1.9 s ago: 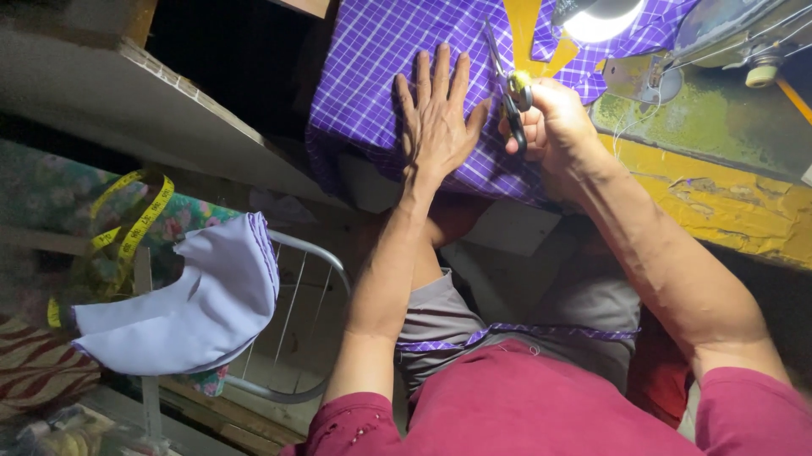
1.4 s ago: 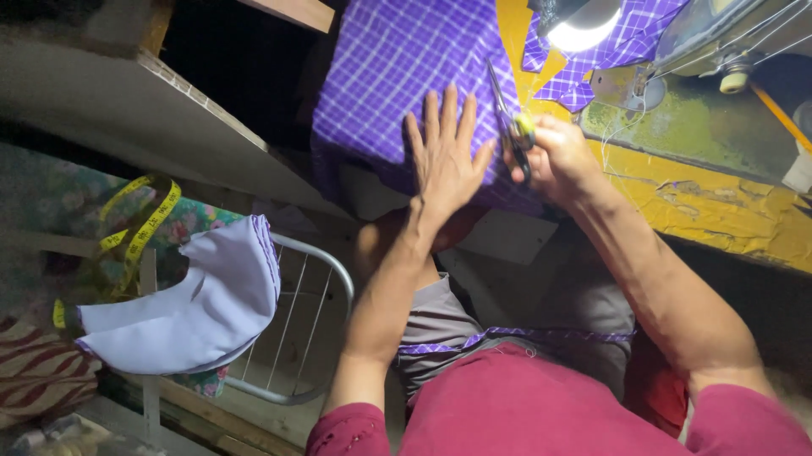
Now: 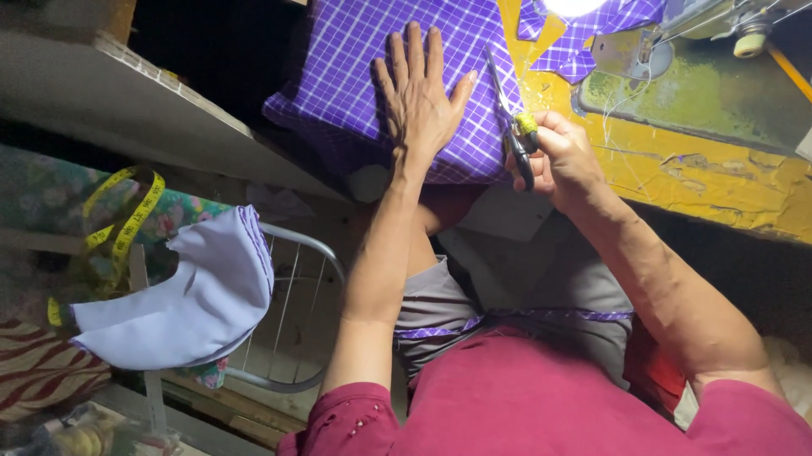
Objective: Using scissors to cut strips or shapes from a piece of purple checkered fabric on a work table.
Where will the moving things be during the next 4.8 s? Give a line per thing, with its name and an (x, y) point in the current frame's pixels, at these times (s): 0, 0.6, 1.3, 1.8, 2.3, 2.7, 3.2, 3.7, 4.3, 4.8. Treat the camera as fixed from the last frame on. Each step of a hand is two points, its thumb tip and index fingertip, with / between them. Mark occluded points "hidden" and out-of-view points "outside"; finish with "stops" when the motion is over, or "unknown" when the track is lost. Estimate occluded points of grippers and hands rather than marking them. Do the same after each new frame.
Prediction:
scissors with black and yellow handles: (513, 120) (504, 103) (497, 81) (493, 68) (488, 50) (525, 131) (519, 115) (515, 107) (505, 83) (501, 72)
purple checkered fabric: (406, 89) (405, 83) (402, 80) (402, 79) (400, 76) (424, 82) (437, 101) stops
left hand: (471, 74)/(434, 29) (471, 74)/(435, 28) (472, 73)/(434, 27) (471, 73)/(434, 26) (473, 74)/(434, 29) (494, 144)/(460, 106) outside unknown
right hand: (525, 140)/(520, 133) (511, 117)/(509, 114) (501, 101)/(502, 103) (495, 87)/(494, 89) (488, 52)/(490, 69) (534, 138)/(529, 133) (536, 126)/(528, 127) (524, 113)/(523, 117) (514, 87)/(512, 92) (509, 75)/(510, 80)

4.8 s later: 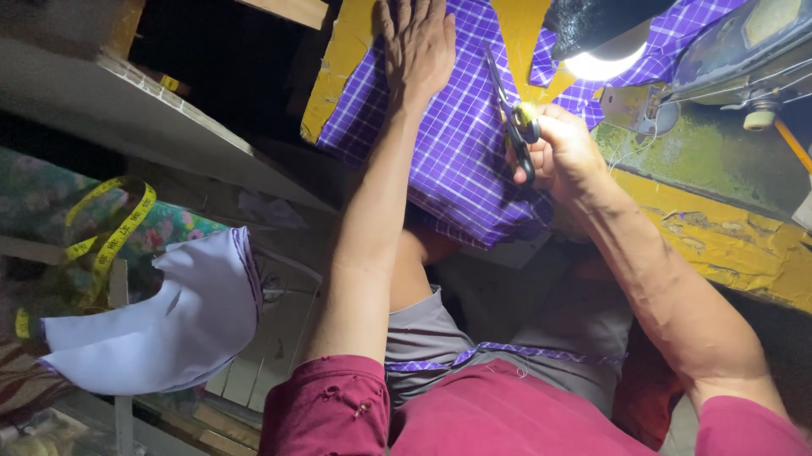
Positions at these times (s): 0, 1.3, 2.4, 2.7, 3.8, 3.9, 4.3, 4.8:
scissors with black and yellow handles: (510, 114) (491, 57) (488, 25) (485, 9) outside outside outside outside
right hand: (518, 119)/(518, 122) (497, 77)/(496, 82) (496, 44)/(498, 37) (500, 16)/(491, 19) outside outside outside outside

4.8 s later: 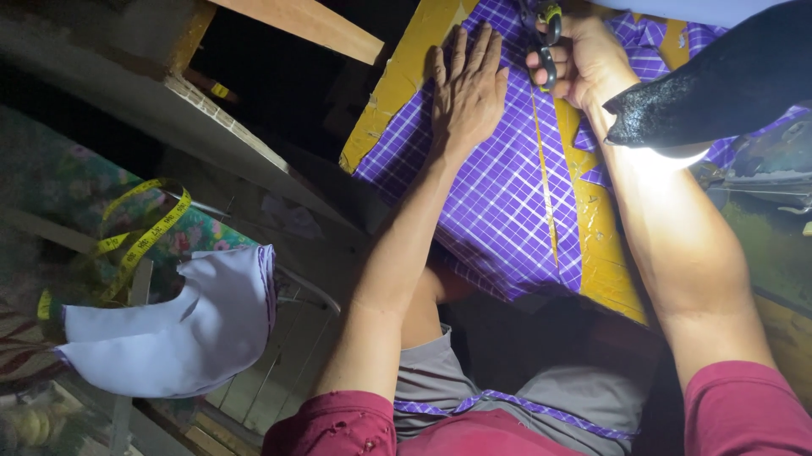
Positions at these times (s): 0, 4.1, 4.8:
scissors with black and yellow handles: (539, 25) (804, 325) (615, 337)
purple checkered fabric: (482, 165) (466, 196) (458, 204)
left hand: (507, 70)/(497, 32) (518, 189)/(510, 143) (523, 202)/(503, 152)
right hand: (551, 25)/(537, 26) (793, 367)/outside (639, 374)/(614, 344)

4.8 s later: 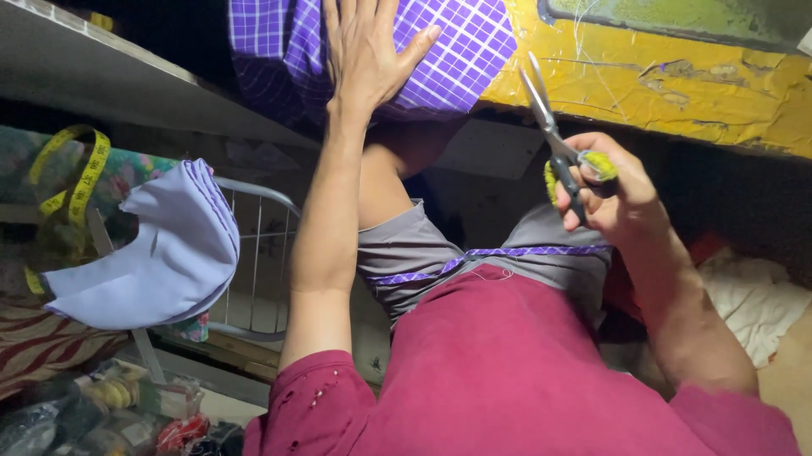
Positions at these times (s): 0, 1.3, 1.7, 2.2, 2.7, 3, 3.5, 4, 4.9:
scissors with black and yellow handles: (558, 146) (523, 132) (522, 128) (518, 119) (514, 113) (508, 94) (501, 72) (500, 55) (508, 115)
purple checkered fabric: (370, 57) (365, 55) (367, 46) (367, 46) (367, 38) (365, 30) (364, 24) (364, 22) (366, 34)
right hand: (583, 173)/(561, 156) (538, 157)/(526, 128) (535, 156)/(526, 131) (534, 139)/(525, 123) (525, 133)/(520, 116) (521, 116)/(513, 99) (525, 94)/(511, 78) (517, 66)/(506, 62) (528, 130)/(516, 115)

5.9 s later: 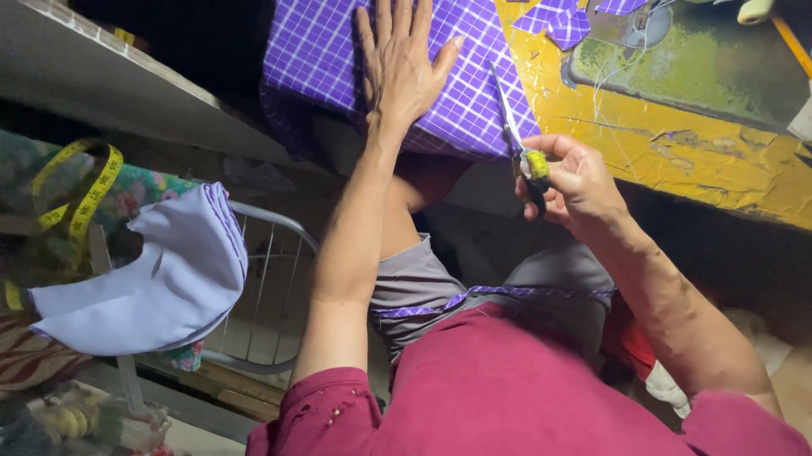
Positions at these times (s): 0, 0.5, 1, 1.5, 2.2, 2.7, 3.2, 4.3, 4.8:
scissors with black and yellow handles: (519, 147) (512, 122) (504, 97) (498, 77) (491, 58) (498, 101) (499, 116) (496, 110) (490, 91)
purple checkered fabric: (393, 76) (387, 67) (386, 55) (389, 48) (388, 46) (386, 48) (382, 71) (378, 66) (375, 60)
left hand: (458, 38)/outside (457, 38)/outside (457, 37)/outside (456, 38)/outside (458, 37)/outside (472, 91)/(440, 30) (444, 5)/outside (449, 9)/outside (450, 7)/outside
right hand: (526, 166)/(523, 147) (521, 137)/(517, 127) (514, 110)/(511, 109) (507, 89)/(505, 88) (494, 73)/(497, 69) (505, 108)/(501, 111) (510, 130)/(507, 126) (504, 123)/(504, 119) (495, 103)/(498, 100)

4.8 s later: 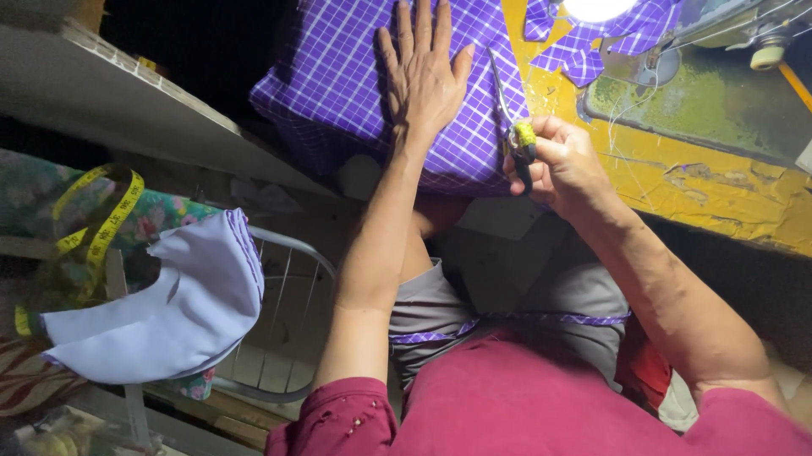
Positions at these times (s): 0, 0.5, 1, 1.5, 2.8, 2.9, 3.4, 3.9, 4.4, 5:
scissors with black and yellow handles: (511, 127) (506, 103) (500, 77) (491, 55) (511, 130) (508, 118) (504, 100) (493, 84) (487, 63) (478, 33)
purple checkered fabric: (396, 94) (398, 91) (398, 84) (400, 80) (421, 104) (420, 101) stops
left hand: (470, 47)/outside (465, 45)/outside (464, 46)/outside (465, 45)/outside (445, 13)/outside stops
right hand: (517, 139)/(519, 135) (510, 112)/(510, 113) (507, 100)/(503, 94) (495, 61)/(497, 72) (516, 140)/(518, 139) (518, 132)/(517, 131) (516, 109)/(510, 109) (498, 91)/(500, 100) (493, 71)/(494, 78) (485, 33)/(486, 47)

